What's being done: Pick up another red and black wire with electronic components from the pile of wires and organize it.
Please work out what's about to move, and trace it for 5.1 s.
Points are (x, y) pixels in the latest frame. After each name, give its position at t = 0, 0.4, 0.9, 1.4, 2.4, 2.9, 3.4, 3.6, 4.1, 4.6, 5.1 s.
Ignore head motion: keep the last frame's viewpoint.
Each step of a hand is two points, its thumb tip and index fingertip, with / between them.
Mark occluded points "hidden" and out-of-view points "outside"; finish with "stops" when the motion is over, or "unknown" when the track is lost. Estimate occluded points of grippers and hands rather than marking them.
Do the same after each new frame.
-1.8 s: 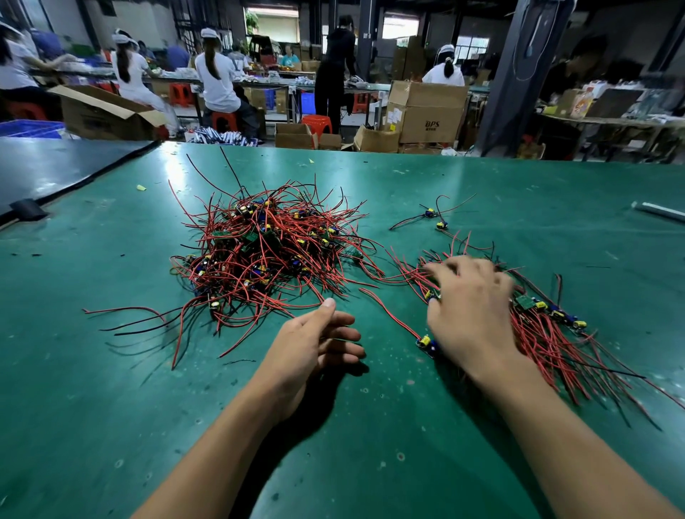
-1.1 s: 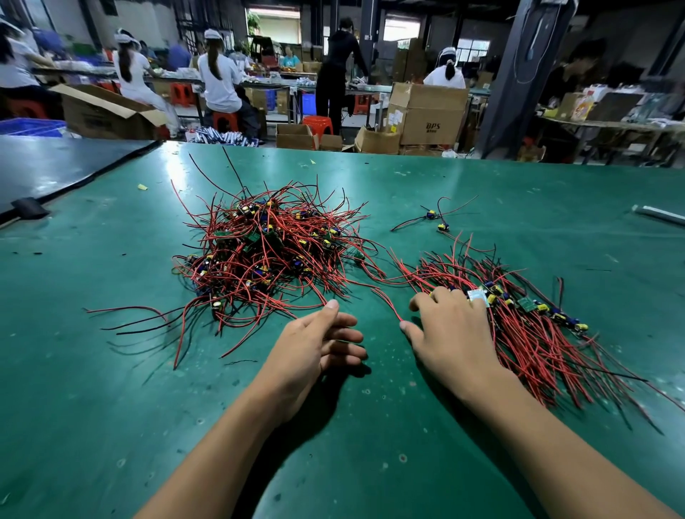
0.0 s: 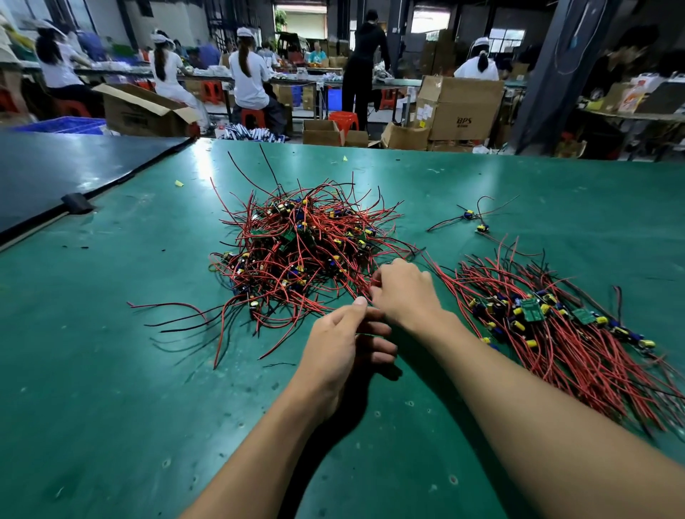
red and black wire with small circuit board: (375, 281) (355, 306) (369, 319) (392, 329) (387, 345) (390, 351) (391, 354) (392, 355) (392, 364) (390, 368) (386, 367)
left hand: (365, 296)/(384, 318) (346, 293)/(363, 308) (372, 312)/(386, 321) (390, 314)/(403, 335) (391, 331)/(401, 337) (397, 334)/(406, 343) (393, 338)/(403, 346) (396, 342)/(406, 350) (401, 343)/(415, 348) (410, 344)/(413, 359) (409, 341)/(414, 358)
right hand: (371, 281)/(377, 279) (360, 299)/(357, 304) (390, 311)/(383, 320) (406, 305)/(390, 309) (395, 309)/(389, 323) (396, 302)/(394, 327) (388, 312)/(386, 331) (396, 302)/(395, 324) (412, 288)/(402, 318) (407, 298)/(389, 331) (443, 277)/(414, 303)

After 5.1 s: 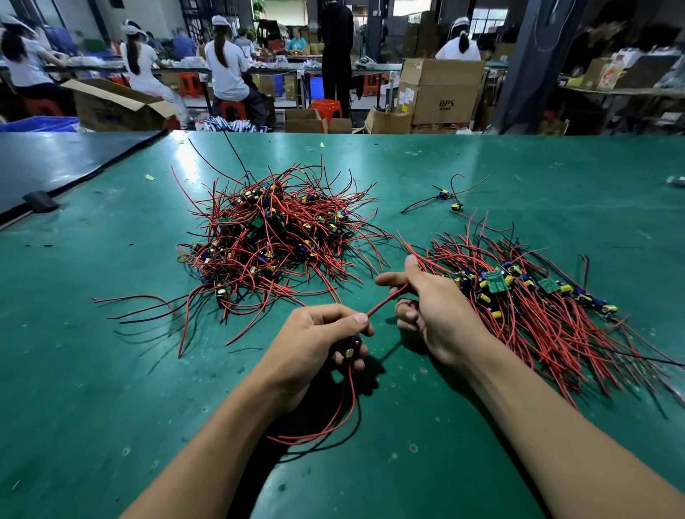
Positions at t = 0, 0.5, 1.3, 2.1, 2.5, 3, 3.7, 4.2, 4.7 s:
red and black wire with small circuit board: (350, 346) (356, 351) (325, 293) (357, 315) (375, 300) (380, 338) (373, 356) (349, 339) (356, 350)
left hand: (370, 318)/(374, 334) (375, 326)/(378, 342) (322, 277)/(330, 286) (366, 302)/(358, 300) (393, 328)/(377, 289) (384, 313)/(388, 314) (385, 335)/(391, 345) (364, 310)/(369, 321) (372, 321)/(374, 331)
right hand: (407, 254)/(378, 282) (404, 259)/(401, 279) (331, 300)/(347, 325) (351, 284)/(348, 289) (381, 262)/(378, 282) (360, 284)/(368, 303) (375, 263)/(374, 303) (348, 288)/(342, 305) (399, 259)/(387, 290)

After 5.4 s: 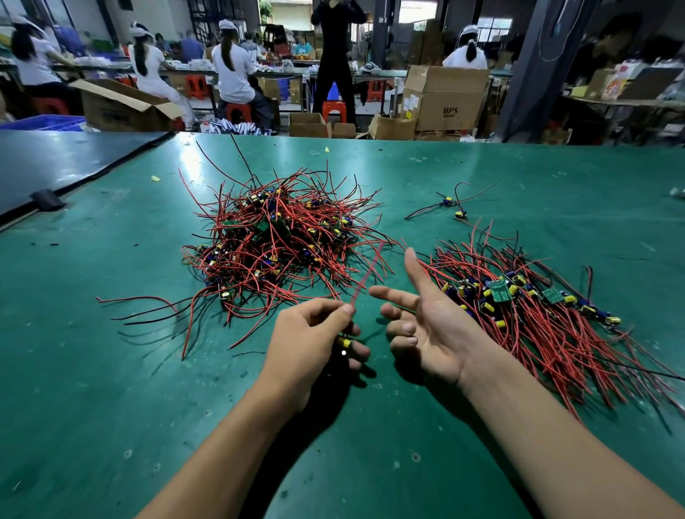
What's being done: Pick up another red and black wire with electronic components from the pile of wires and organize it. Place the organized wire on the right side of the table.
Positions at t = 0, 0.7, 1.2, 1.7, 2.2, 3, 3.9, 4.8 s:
red and black wire with small circuit board: (342, 345) (438, 293) (434, 296) (429, 299) (424, 302) stops
red and black wire with small circuit board: hidden hidden (344, 226) (342, 211) (317, 304) (357, 335) (362, 344) (364, 346)
left hand: (349, 306)/(353, 312) (339, 298)/(352, 303) (332, 298)/(344, 300) (327, 291)/(344, 297) (319, 276)/(341, 295) (376, 329)/(399, 339) (373, 324)/(388, 334) (370, 318)/(376, 328)
right hand: (398, 254)/(367, 291) (425, 292)/(423, 285) (356, 244)/(358, 234) (349, 215)/(348, 228) (341, 319)/(335, 334) (366, 276)/(362, 300) (354, 314)/(345, 302) (368, 284)/(354, 308)

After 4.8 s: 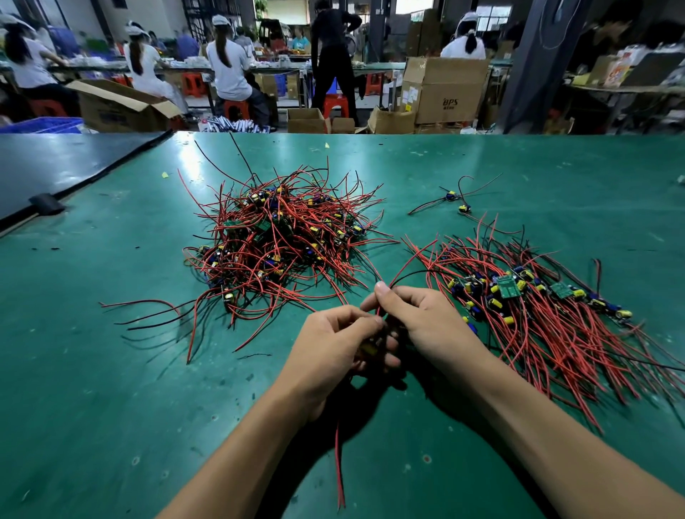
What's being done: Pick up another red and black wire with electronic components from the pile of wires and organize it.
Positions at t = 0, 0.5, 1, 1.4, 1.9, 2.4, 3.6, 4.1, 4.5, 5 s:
red and black wire with small circuit board: (371, 346) (372, 351) (368, 357) (361, 345) (359, 355) (327, 315) (370, 320) (380, 341) (371, 349) (372, 353)
left hand: (377, 318)/(383, 328) (382, 323)/(387, 333) (389, 333)/(394, 338) (377, 316)/(383, 326) (390, 327)/(396, 339) (314, 269)/(322, 274) (368, 297)/(377, 310) (381, 334)/(388, 325) (380, 329)/(388, 335) (384, 335)/(394, 348)
right hand: (373, 283)/(360, 308) (375, 284)/(361, 313) (418, 256)/(404, 292) (369, 289)/(354, 309) (417, 258)/(422, 281) (348, 333)/(352, 332) (375, 300)/(369, 314) (376, 286)/(363, 302) (365, 310)/(358, 315) (385, 281)/(388, 295)

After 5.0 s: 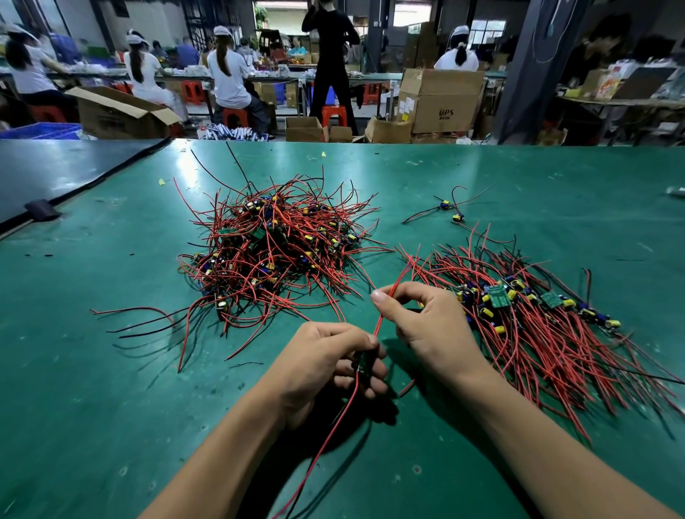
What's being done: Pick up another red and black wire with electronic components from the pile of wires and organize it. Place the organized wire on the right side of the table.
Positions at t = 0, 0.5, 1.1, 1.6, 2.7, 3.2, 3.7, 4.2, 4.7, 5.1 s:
red and black wire with small circuit board: (364, 362) (355, 366) (360, 368) (368, 329) hidden hidden hidden hidden hidden (440, 324)
red and black wire with small circuit board: hidden hidden hidden hidden (331, 259) (359, 272) (348, 303) (365, 333) (367, 343) (363, 350)
left hand: (376, 344)/(385, 357) (374, 338)/(380, 355) (381, 344)/(385, 362) (337, 289)/(379, 310) (341, 299)/(340, 324) (330, 283)/(338, 295) (347, 296)/(364, 305) (368, 327)/(385, 346) (379, 331)/(389, 340) (374, 334)/(389, 341)
right hand: (377, 290)/(380, 304) (361, 303)/(363, 329) (420, 259)/(400, 296) (351, 326)/(354, 312) (324, 254)/(331, 253) (343, 251)/(352, 275) (362, 308)/(341, 302) (375, 296)/(355, 295) (374, 289)/(368, 323) (359, 300)/(347, 317)

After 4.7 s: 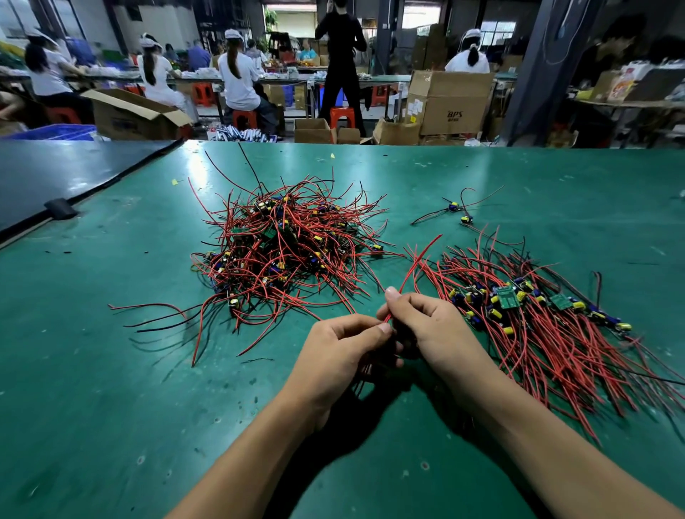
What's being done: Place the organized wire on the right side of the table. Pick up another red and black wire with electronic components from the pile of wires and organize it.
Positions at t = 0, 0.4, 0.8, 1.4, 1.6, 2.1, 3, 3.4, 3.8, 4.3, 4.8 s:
red and black wire with small circuit board: (377, 340) (373, 347) (364, 345) (362, 348) (356, 328) (365, 313) (391, 359) (389, 361) (376, 364) (369, 329) (429, 344)
left hand: (389, 330)/(398, 338) (384, 332)/(399, 339) (383, 333)/(391, 341) (380, 336)/(388, 346) (362, 305)/(367, 317) (368, 289)/(366, 305) (402, 346)/(410, 343) (401, 351)/(411, 354) (397, 348)/(403, 356) (353, 294)/(385, 311) (353, 295)/(381, 317)
right hand: (385, 288)/(378, 321) (369, 298)/(357, 315) (394, 283)/(371, 313) (432, 278)/(432, 298) (418, 270)/(389, 293) (390, 285)/(372, 323) (379, 301)/(379, 328) (421, 273)/(408, 293) (423, 270)/(407, 284) (367, 318)/(371, 310) (410, 333)/(419, 321)

